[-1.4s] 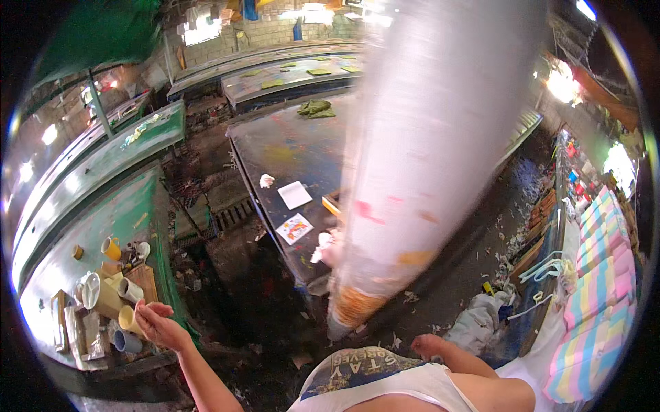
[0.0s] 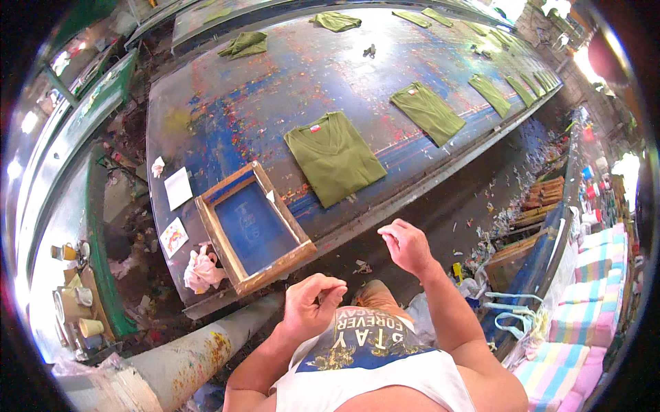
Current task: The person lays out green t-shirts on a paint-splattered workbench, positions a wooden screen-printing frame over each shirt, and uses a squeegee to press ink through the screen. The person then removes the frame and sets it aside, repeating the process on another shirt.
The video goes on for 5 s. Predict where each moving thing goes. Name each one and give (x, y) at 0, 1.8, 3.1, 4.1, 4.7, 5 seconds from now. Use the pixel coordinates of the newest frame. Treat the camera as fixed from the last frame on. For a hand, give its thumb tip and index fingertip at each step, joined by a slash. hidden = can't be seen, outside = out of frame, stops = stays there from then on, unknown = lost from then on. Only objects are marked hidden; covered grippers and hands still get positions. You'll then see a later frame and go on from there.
green v-neck t-shirt: (333, 159) (366, 28) outside (451, 96) (381, 124) (375, 130)
left hand: (343, 288)/(340, 284) (321, 15)/outside unknown
right hand: (386, 233)/(383, 231) outside outside (513, 92)/(509, 90) (434, 114)/(433, 108) (440, 136)/(441, 133)

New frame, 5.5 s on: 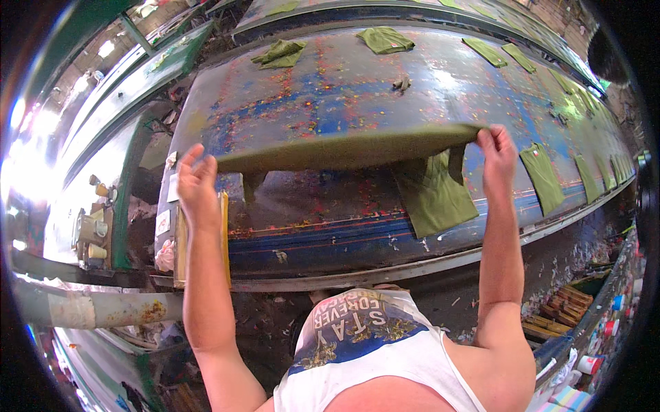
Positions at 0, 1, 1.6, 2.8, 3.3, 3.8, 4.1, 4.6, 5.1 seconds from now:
green v-neck t-shirt: (345, 150) (298, 110) (315, 180) (315, 194) (287, 190) stops
wooden screen frame with blue mesh: (219, 242) (219, 242) (219, 242) (219, 242) (219, 242) (219, 242) (204, 245) (195, 213) (331, 198)
small piece of white tape: (216, 230) (216, 230) (216, 230) (216, 230) (216, 230) (216, 230) (216, 230) (222, 202) (374, 192)
left hand: (211, 160)/(203, 151) (181, 148)/(179, 131) (233, 230)/(231, 225) (370, 192)/(358, 158) (319, 214)/(302, 184) (201, 234)/(183, 222) (187, 255)/(179, 250) (176, 238)/(169, 235) (304, 222)/(292, 211)
right hand: (481, 134)/(480, 135) (430, 101)/(428, 89) (398, 215)/(399, 214) (397, 236)/(398, 232) (401, 237)/(401, 232) (407, 216)/(405, 209) (352, 226)/(348, 220) (297, 249)/(297, 235) (367, 232)/(380, 203)

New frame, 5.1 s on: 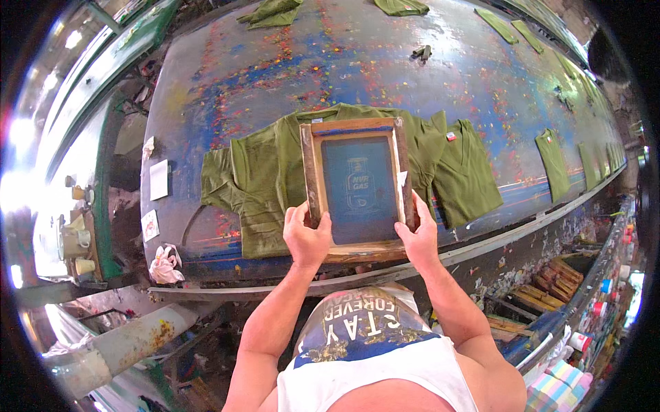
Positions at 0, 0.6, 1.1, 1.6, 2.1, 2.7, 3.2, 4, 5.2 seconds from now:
left hand: (324, 215)/(309, 203) (332, 217)/(318, 199) (307, 207)/(305, 200) (299, 210)/(298, 200) (299, 209)/(298, 199) (299, 210)/(297, 200) (305, 207)/(304, 197) (273, 223)/(277, 208) (344, 260)/(342, 246)
right hand: (396, 224)/(409, 191) (404, 220)/(412, 191) (411, 206)/(413, 191) (413, 206)/(413, 192) (414, 205)/(415, 192) (414, 207)/(414, 193) (437, 195)/(433, 183) (375, 242)/(370, 232) (425, 197)/(425, 192)

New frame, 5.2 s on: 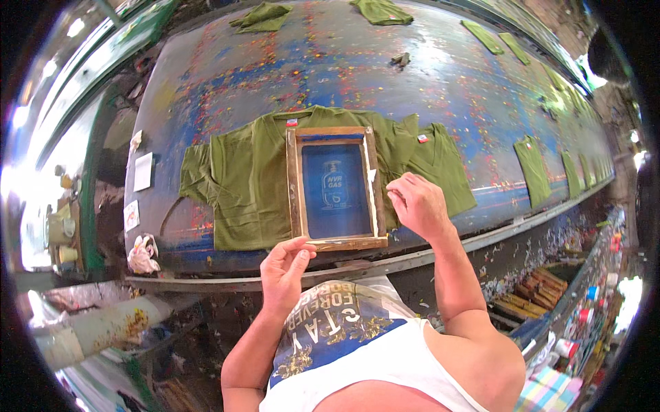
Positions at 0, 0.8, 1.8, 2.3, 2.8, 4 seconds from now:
left hand: (306, 252)/(306, 239) (347, 269)/(342, 258) (318, 283)/(313, 276) (274, 342)/(268, 335) (233, 380)/(225, 377) outside
right hand: (389, 194)/(389, 189) (371, 174)/(366, 170) (372, 129)/(375, 126) (266, 232)/(252, 228) (199, 351)/(198, 357) outside

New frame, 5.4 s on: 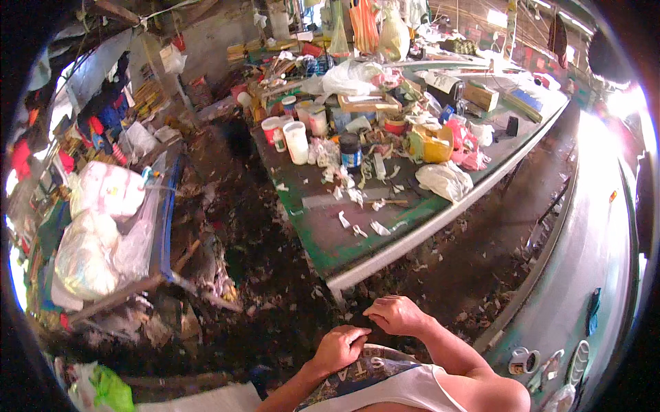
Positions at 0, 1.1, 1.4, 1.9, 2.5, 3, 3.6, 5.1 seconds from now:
wooden screen frame with printed sheets: (368, 103) (368, 103) (368, 103) (368, 103) (368, 103) (376, 104) (348, 102) (309, 392)
small piece of white tape: hidden (300, 200) (355, 216) hidden hidden hidden hidden hidden
left hand: (364, 339)/(366, 331) (294, 199)/(299, 194) (300, 176)/(305, 171) (289, 154)/(292, 150) (359, 113)/(364, 106) (365, 114)/(367, 111) (309, 117)/(312, 110) (327, 352)/(363, 369)
right hand: (371, 320)/(366, 314) (307, 216)/(302, 206) (338, 215)/(336, 205) (293, 205)/(293, 197) (282, 206)/(282, 201) (271, 216)/(272, 212) (275, 200)/(278, 194) (266, 396)/(282, 408)

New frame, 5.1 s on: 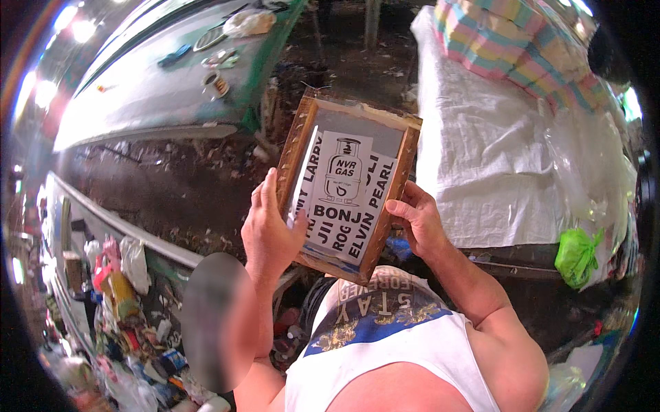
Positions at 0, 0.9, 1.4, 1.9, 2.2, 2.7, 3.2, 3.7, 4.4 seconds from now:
wooden screen frame with printed sheets: (343, 185) (342, 62) (348, 22) outside outside outside outside stops
left hand: (298, 215)/(273, 171) (310, 74)/(305, 67) (324, 31)/(317, 27) outside outside outside outside outside outside
right hand: (388, 202)/(385, 184) (394, 72)/(391, 73) (390, 49)/(390, 51) (412, 18)/(412, 18) (418, 8)/(419, 9) (441, 7)/(443, 8) outside outside outside

